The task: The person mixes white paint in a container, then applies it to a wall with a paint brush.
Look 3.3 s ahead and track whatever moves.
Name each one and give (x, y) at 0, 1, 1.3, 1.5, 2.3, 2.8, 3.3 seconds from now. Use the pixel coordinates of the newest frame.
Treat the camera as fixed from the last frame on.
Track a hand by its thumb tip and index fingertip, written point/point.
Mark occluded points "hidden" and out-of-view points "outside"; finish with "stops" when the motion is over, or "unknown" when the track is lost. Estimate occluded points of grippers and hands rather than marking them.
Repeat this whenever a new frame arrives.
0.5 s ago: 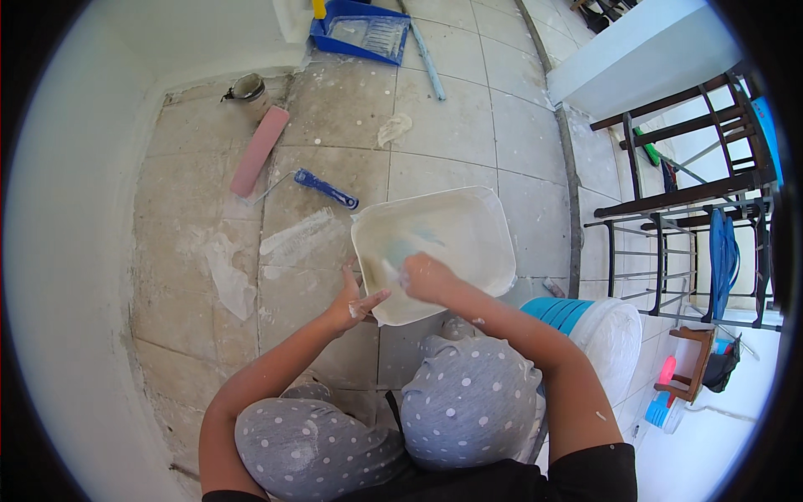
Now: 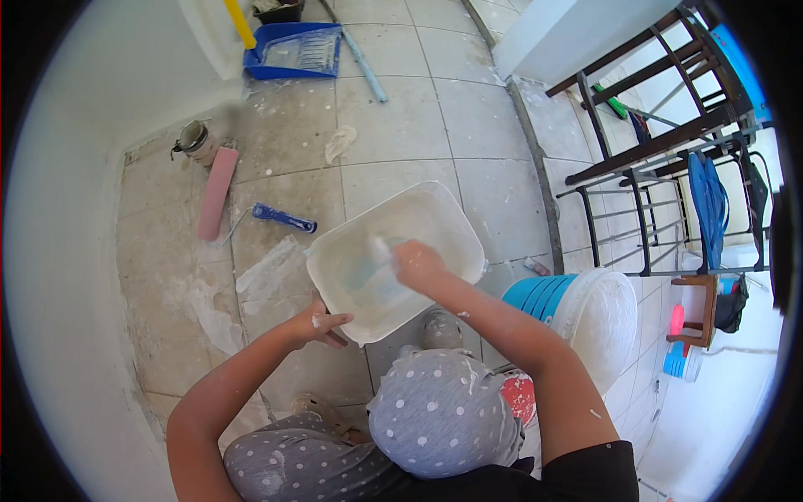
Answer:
small paint-covered brush: (383, 251) (397, 231) (371, 262) (385, 234) (339, 282) (380, 270) (409, 271)
left hand: (352, 317)/(329, 287) (352, 306)/(346, 286) (349, 305)/(339, 282) (353, 306)/(334, 277) (350, 302)/(329, 274) stops
right hand: (403, 262)/(406, 262) (415, 241)/(416, 238) (397, 266)/(396, 264) (401, 243)/(401, 242) (366, 279)/(364, 279) (401, 273)/(399, 271) (427, 267)/(427, 263)

